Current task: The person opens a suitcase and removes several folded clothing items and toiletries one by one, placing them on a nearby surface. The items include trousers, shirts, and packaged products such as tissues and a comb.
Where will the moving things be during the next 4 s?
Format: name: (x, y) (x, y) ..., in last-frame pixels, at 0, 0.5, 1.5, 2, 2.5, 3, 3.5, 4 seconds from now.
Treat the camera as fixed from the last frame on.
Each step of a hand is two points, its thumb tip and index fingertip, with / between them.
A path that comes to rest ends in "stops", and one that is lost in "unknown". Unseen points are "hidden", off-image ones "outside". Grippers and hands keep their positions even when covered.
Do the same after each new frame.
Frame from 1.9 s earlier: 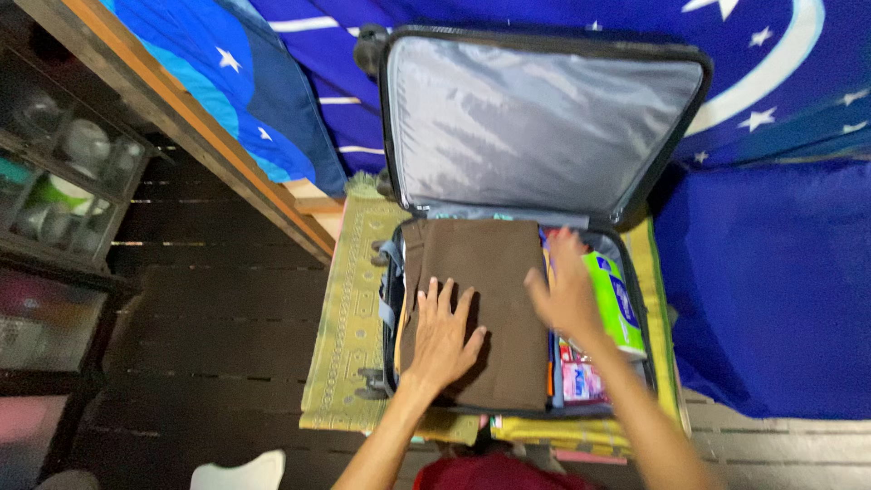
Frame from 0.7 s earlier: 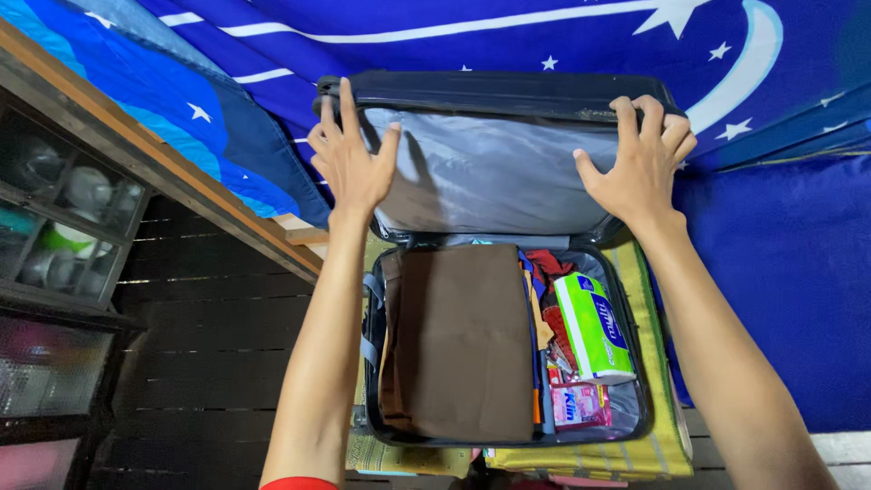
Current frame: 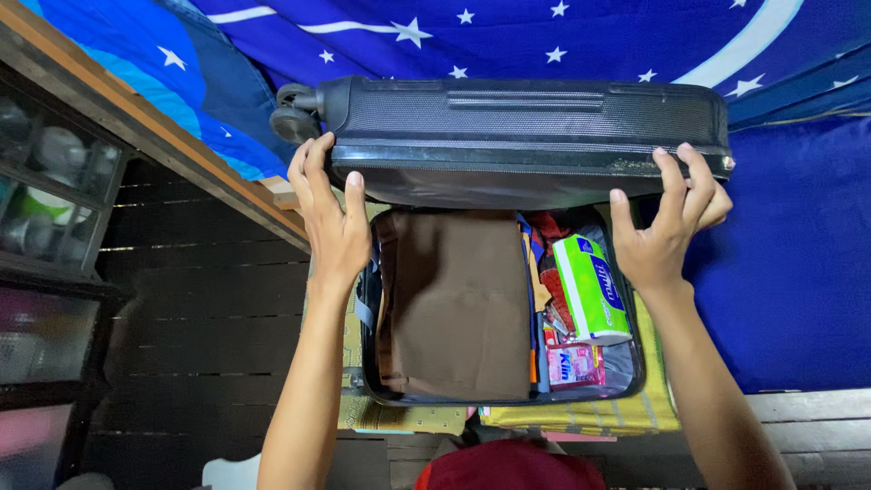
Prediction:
black suitcase lid with grey lining: (517, 142) (531, 242) (517, 281) (509, 280) (515, 284) (514, 286) (530, 245) (513, 145)
left hand: (354, 174)/(327, 136) (342, 285)/(335, 270) (360, 372)/(366, 345) (373, 392)/(347, 371) (403, 402)/(351, 382) (416, 394)/(351, 358) (416, 320)/(335, 296) (403, 180)/(324, 138)
right hand: (617, 193)/(656, 160) (685, 334)/(734, 310) (632, 392)/(692, 377) (596, 413)/(671, 396) (588, 406)/(673, 397) (588, 401)/(678, 403) (629, 326)/(728, 319) (643, 169)/(704, 123)

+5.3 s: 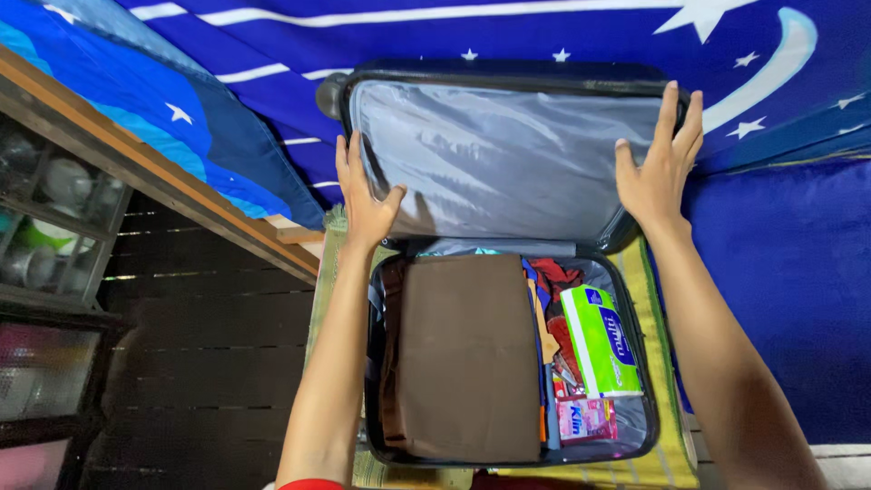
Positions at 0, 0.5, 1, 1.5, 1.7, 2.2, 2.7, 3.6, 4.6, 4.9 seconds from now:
brown trousers: (463, 357) (463, 357) (450, 349) (471, 352) (497, 359) (607, 413) outside outside outside outside
left hand: (403, 190)/(356, 134) (419, 330)/(392, 293) (417, 346)/(386, 313) (429, 359)/(403, 319) (452, 368)/(434, 324) (497, 366)/(523, 370) (717, 456)/(684, 393) outside/(837, 341) (790, 353)/(765, 316) (809, 346)/(776, 315)
right hand: (620, 149)/(674, 92) (525, 320)/(538, 301) (500, 337)/(519, 321) (512, 344)/(519, 311) (534, 360)/(545, 316) (672, 425)/(672, 370) outside outside outside outside

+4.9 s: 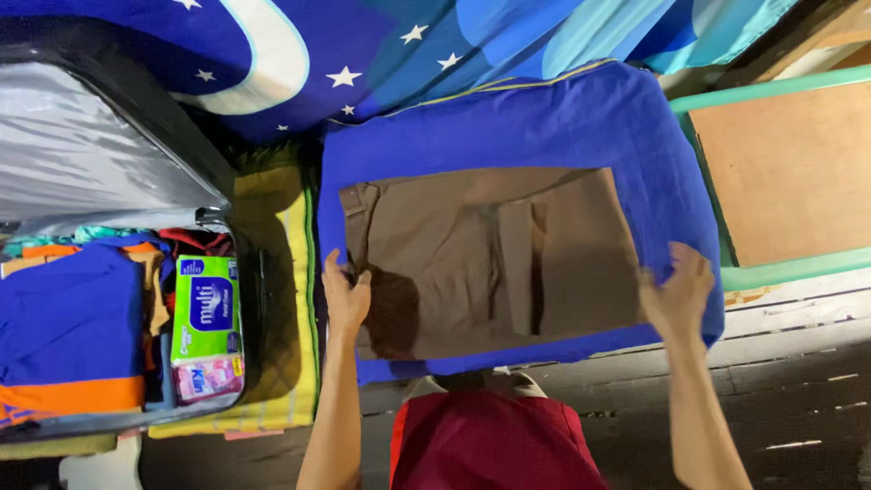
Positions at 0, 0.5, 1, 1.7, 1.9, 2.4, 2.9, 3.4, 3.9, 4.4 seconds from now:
brown trousers: (490, 261) (488, 258) (533, 258) (447, 219) stops
blue track pants with orange stripe: (71, 333) (71, 333) (71, 333) (71, 333) (71, 333) (71, 333) (71, 333) (83, 307) (53, 315) outside
left hand: (370, 275)/(341, 249) (424, 276)/(401, 247) (470, 257)/(452, 226) (446, 277)/(435, 251) (404, 312)/(389, 291) (261, 458)/(239, 435) outside (52, 459)/(51, 436) outside outside
right hand: (643, 266)/(670, 240) (517, 267)/(534, 231) (658, 240)/(713, 205) (586, 248)/(610, 212) (499, 279)/(504, 239) (323, 413)/(306, 389) (179, 435)/(180, 407) (135, 337)/(155, 308) (73, 322)/(98, 309) (7, 325)/(24, 292)

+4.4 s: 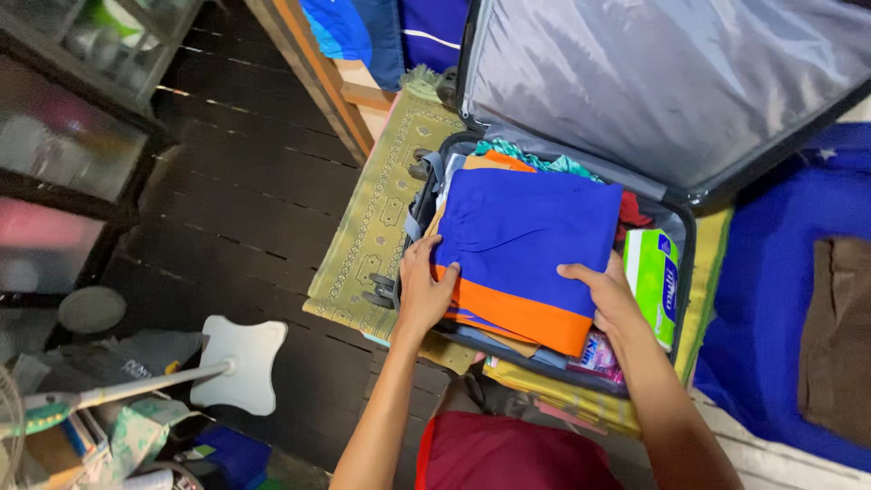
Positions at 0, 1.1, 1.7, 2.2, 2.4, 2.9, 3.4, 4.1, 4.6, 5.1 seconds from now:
blue track pants with orange stripe: (524, 256) (564, 272) (694, 357) outside outside outside outside outside outside outside
left hand: (455, 267)/(438, 238) (480, 243)/(503, 243) (685, 332)/(695, 315) outside outside outside outside outside outside outside
right hand: (562, 271)/(567, 242) (627, 298)/(628, 266) (662, 408)/(720, 345) outside outside outside outside outside outside outside

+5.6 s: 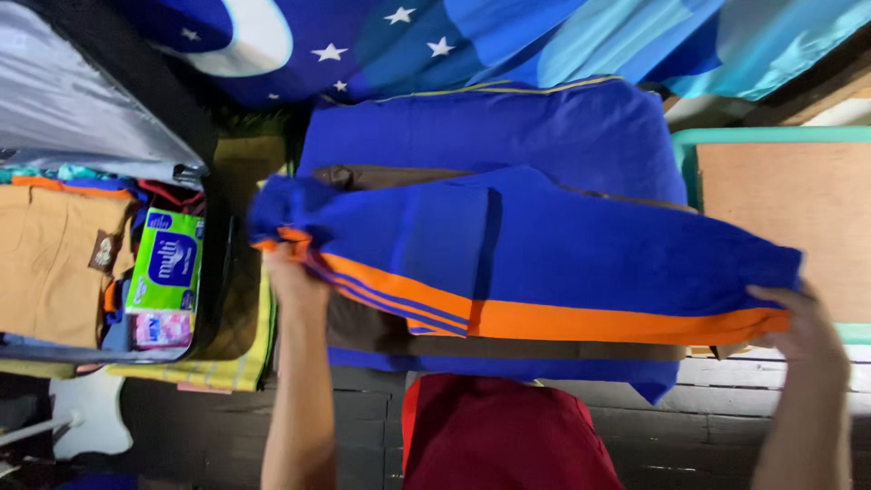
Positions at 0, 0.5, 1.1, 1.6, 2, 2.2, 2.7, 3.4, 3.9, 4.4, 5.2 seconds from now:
blue track pants with orange stripe: (524, 259) (497, 257) (513, 264) (584, 258) (587, 250) (586, 251) (574, 254) (554, 261) (314, 229) stops
left hand: (286, 231)/(281, 223) (250, 278)/(244, 264) (300, 241)/(277, 223) (347, 207)/(336, 170) (370, 249)/(357, 229) (378, 256)/(351, 239) (340, 277)/(309, 253) (332, 248)/(333, 235) (335, 316)/(310, 289) (184, 418)/(160, 403) (42, 405)/(36, 389)
right hand: (755, 292)/(756, 268) (807, 246)/(850, 227) (714, 295)/(705, 293) outside (799, 309)/(856, 324) (746, 286)/(807, 277) (603, 242)/(632, 207) (596, 253)/(623, 217) (454, 325)/(467, 277) (264, 349)/(252, 330) (73, 351)/(61, 338)

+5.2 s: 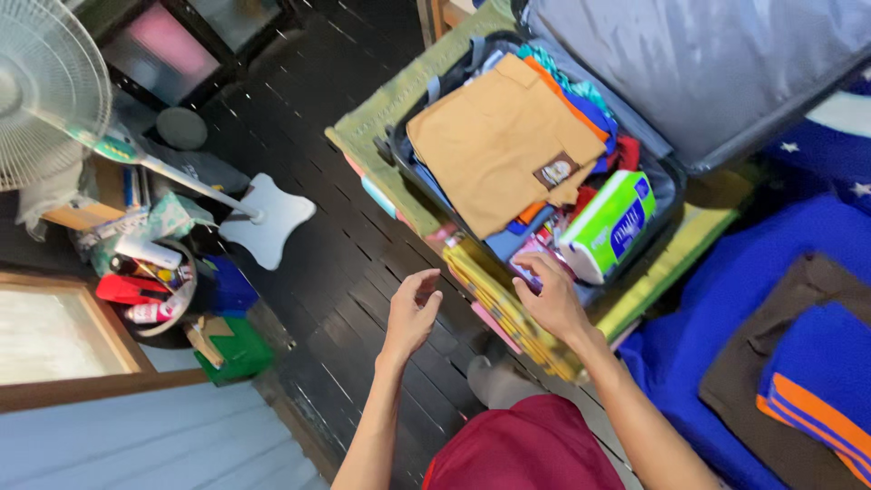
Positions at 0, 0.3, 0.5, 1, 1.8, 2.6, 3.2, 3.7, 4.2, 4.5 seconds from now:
tan shirt with badge: (504, 143) (504, 143) (504, 143) (504, 109) (503, 105) (519, 122) (552, 198) (641, 352) (739, 480) outside
left hand: (439, 293)/(437, 270) (416, 229)/(414, 210) (410, 182)/(410, 160) (410, 100)/(417, 81) (472, 74)/(498, 54) (510, 23)/(523, 26) (566, 55)/(576, 88) (547, 249)/(578, 262) (661, 340)/(662, 345) (792, 335)/(795, 335)
right hand: (518, 281)/(518, 261) (490, 215)/(490, 198) (456, 173)/(465, 144) (446, 158)/(458, 127) (522, 67)/(524, 63) (547, 142)/(568, 147) (664, 224)/(641, 209) (798, 469)/(786, 445) outside outside

